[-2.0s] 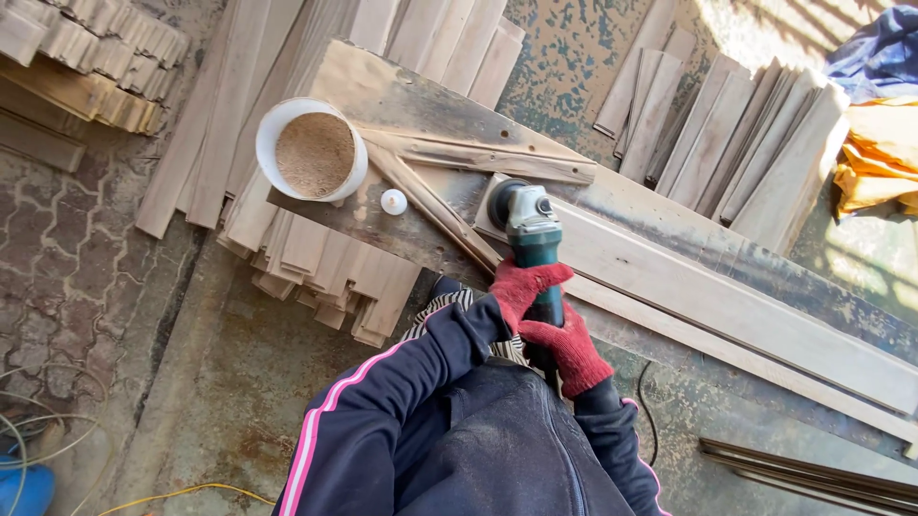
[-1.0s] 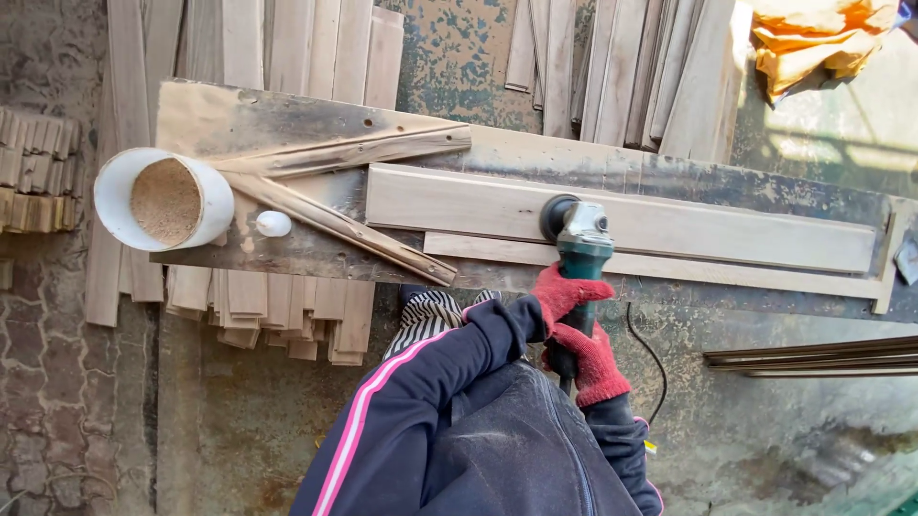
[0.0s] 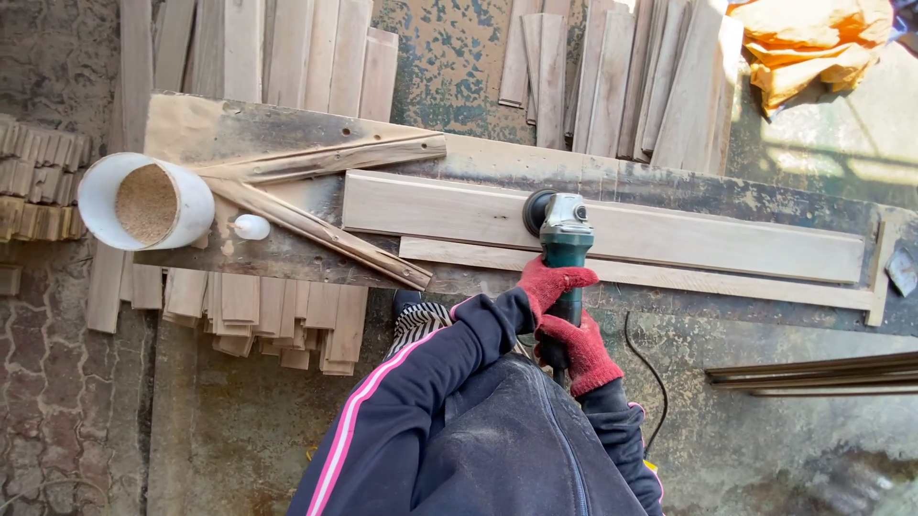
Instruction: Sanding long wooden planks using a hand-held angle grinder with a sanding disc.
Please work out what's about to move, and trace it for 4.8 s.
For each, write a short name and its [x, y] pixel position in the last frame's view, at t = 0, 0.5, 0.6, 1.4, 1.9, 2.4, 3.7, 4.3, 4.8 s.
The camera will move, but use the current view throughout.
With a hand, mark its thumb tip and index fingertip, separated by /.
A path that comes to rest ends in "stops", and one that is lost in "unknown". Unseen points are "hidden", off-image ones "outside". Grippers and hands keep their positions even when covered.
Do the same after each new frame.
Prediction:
teal and silver angle grinder: [565, 252] [519, 249] [553, 251] [501, 240] [583, 244] [467, 242] [531, 264] [489, 258] [542, 251]
left hand: [589, 275]/[568, 262] [549, 262]/[529, 256] [581, 270]/[562, 260] [534, 252]/[515, 247] [614, 272]/[589, 255] [505, 255]/[490, 253] [563, 282]/[549, 273] [526, 271]/[512, 267] [573, 276]/[550, 260]
right hand: [535, 322]/[549, 314] [513, 322]/[528, 306] [539, 322]/[552, 310] [498, 315]/[513, 295] [548, 314]/[561, 305] [458, 318]/[474, 296] [514, 338]/[529, 318] [484, 333]/[499, 309] [521, 325]/[535, 314]

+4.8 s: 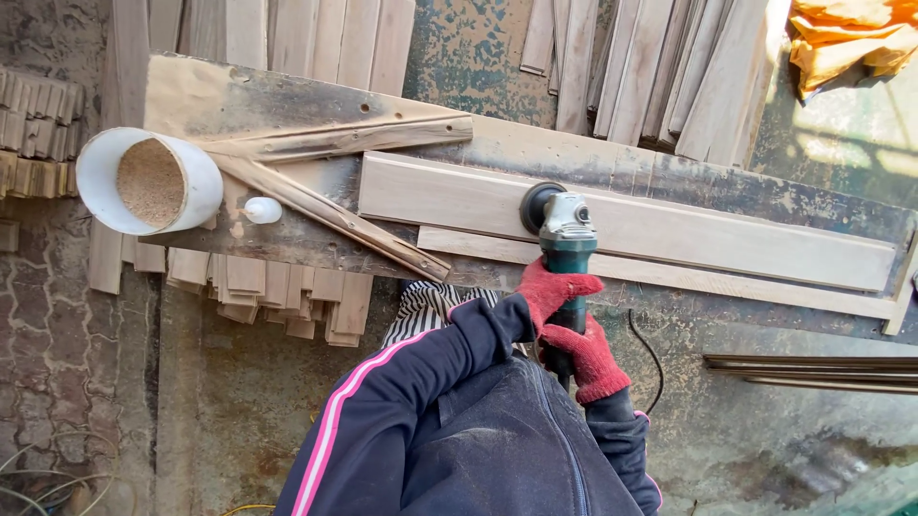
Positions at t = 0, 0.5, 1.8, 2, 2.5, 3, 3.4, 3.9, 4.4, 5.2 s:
teal and silver angle grinder: [567, 255] [480, 247] [549, 238] [594, 248] [573, 248] [673, 265] [577, 245] [669, 257] [614, 258] [603, 247]
left hand: [598, 287]/[573, 264] [522, 266]/[501, 255] [581, 241]/[559, 237] [624, 255]/[601, 248] [612, 251]/[584, 246] [704, 284]/[676, 269] [613, 254]/[590, 246] [697, 277]/[670, 259] [650, 275]/[625, 261] [639, 263]/[617, 251]
right hand: [539, 333]/[553, 320] [481, 331]/[496, 301] [561, 324]/[573, 303] [588, 327]/[600, 312] [579, 330]/[590, 311] [636, 336]/[644, 330] [577, 328]/[588, 309] [635, 328]/[643, 321] [605, 337]/[613, 318] [592, 327]/[602, 309]

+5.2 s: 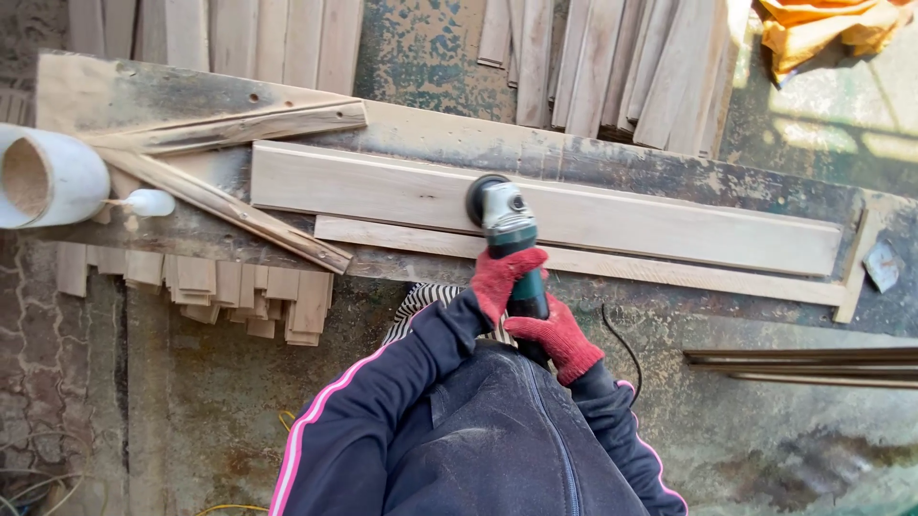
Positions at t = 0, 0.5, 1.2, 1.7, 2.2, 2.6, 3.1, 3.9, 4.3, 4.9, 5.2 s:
teal and silver angle grinder: [514, 242] [474, 229] [575, 247] [425, 231] [483, 234] [481, 239] [572, 250] [607, 255] [502, 244] [598, 245] [669, 264]
left hand: [547, 257]/[531, 245] [509, 239]/[496, 231] [605, 267]/[581, 249] [462, 235]/[449, 232] [511, 247]/[497, 239] [516, 249]/[498, 244] [601, 265]/[578, 255] [638, 278]/[612, 259] [539, 251]/[526, 247] [629, 264]/[610, 250] [699, 287]/[668, 268]
right hand: [501, 325]/[518, 307] [477, 312]/[494, 295] [538, 325]/[551, 315] [430, 314]/[449, 294] [471, 318]/[490, 304] [475, 321]/[493, 304] [555, 329]/[569, 319] [579, 331]/[590, 325] [505, 327]/[520, 305] [580, 323]/[591, 314] [637, 334]/[643, 333]

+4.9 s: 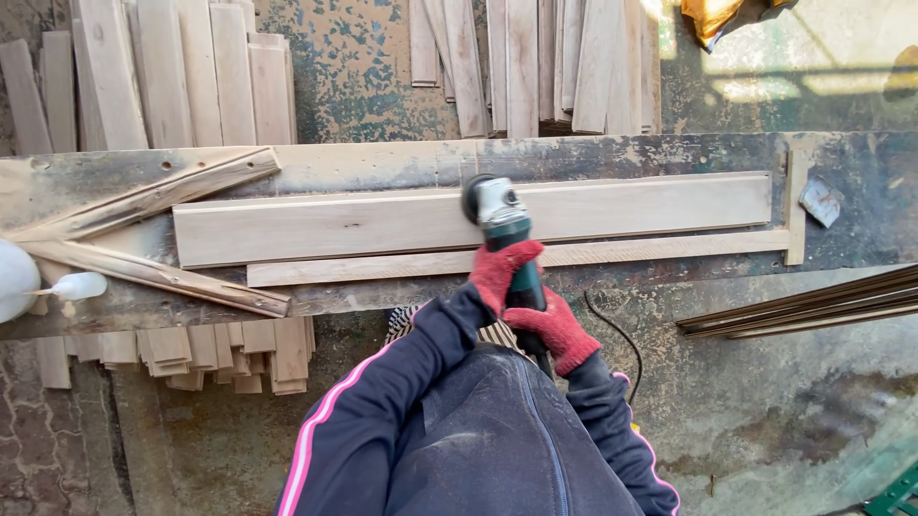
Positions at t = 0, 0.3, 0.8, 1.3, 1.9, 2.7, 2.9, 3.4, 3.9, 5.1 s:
teal and silver angle grinder: [508, 236] [585, 241] [494, 248] [426, 269] [514, 265] [470, 269] [526, 267] [412, 262] [499, 248] [410, 267]
left hand: [540, 249]/[524, 239] [616, 259]/[591, 245] [528, 256]/[508, 247] [462, 276]/[449, 270] [540, 280]/[520, 266] [498, 277]/[488, 270] [558, 287]/[535, 268] [449, 265]/[435, 257] [525, 258]/[509, 245] [446, 286]/[433, 266]
right hand: [502, 316]/[517, 306] [563, 317]/[573, 314] [490, 325]/[504, 316] [434, 349]/[451, 332] [500, 345]/[514, 335] [461, 351]/[478, 333] [501, 350]/[515, 338] [421, 345]/[439, 323] [484, 324]/[499, 319] [409, 352]/[427, 330]

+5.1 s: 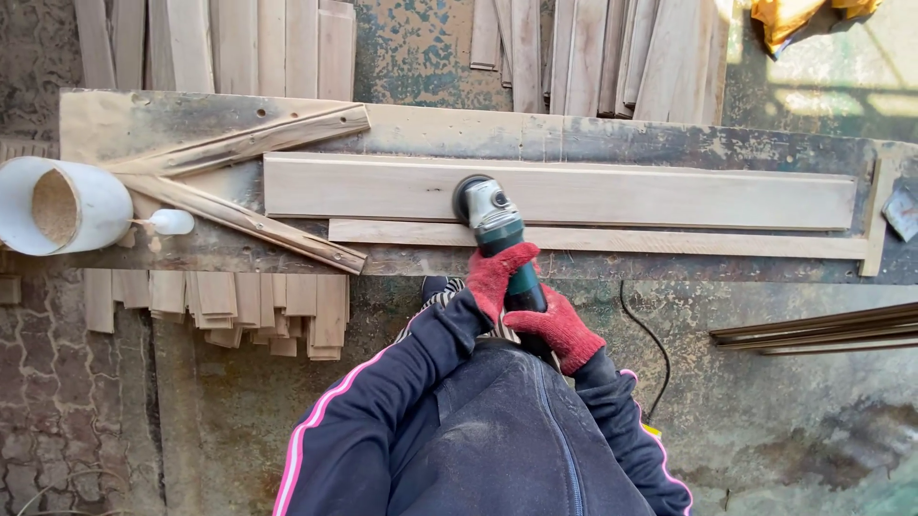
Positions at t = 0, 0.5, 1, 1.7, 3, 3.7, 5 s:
teal and silver angle grinder: [501, 239] [611, 244] [504, 226] [651, 232] [502, 233] [646, 254] [720, 306]
left hand: [537, 262]/[519, 242] [652, 263]/[619, 248] [537, 226]/[521, 226] [685, 250]/[650, 239] [516, 230]/[519, 240] [654, 265]/[652, 278] [776, 340]/[748, 298]
right hand: [497, 323]/[512, 304] [582, 317]/[593, 315] [514, 308]/[528, 289] [626, 304]/[635, 302] [523, 322]/[522, 295] [623, 329]/[623, 318] [679, 369]/[671, 326]

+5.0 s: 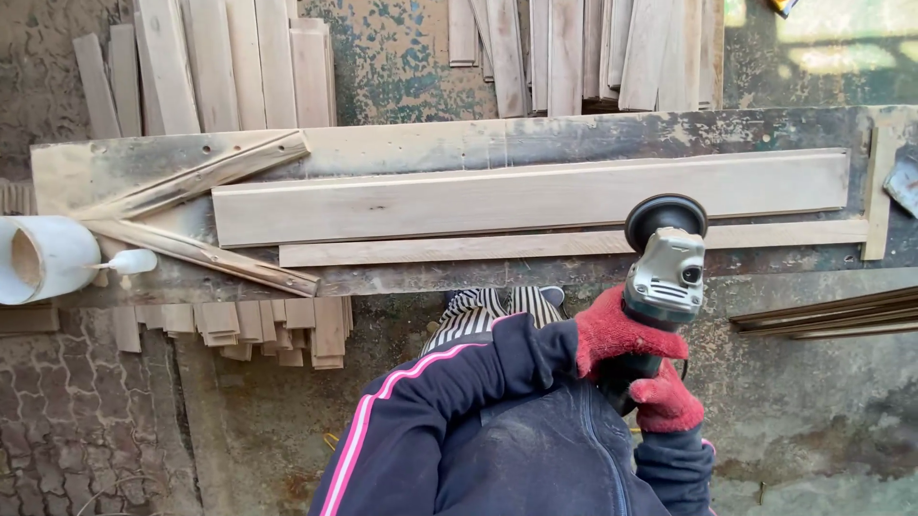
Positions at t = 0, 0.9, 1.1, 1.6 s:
teal and silver angle grinder: [656, 312] [438, 237] [457, 231] [532, 232]
left hand: [693, 351]/[678, 304] [476, 246]/[468, 240] [491, 240]/[481, 234] [556, 242]/[542, 233]
right hand: [624, 380]/[620, 333] [439, 313]/[470, 275] [446, 307]/[477, 271] [498, 298]/[526, 277]

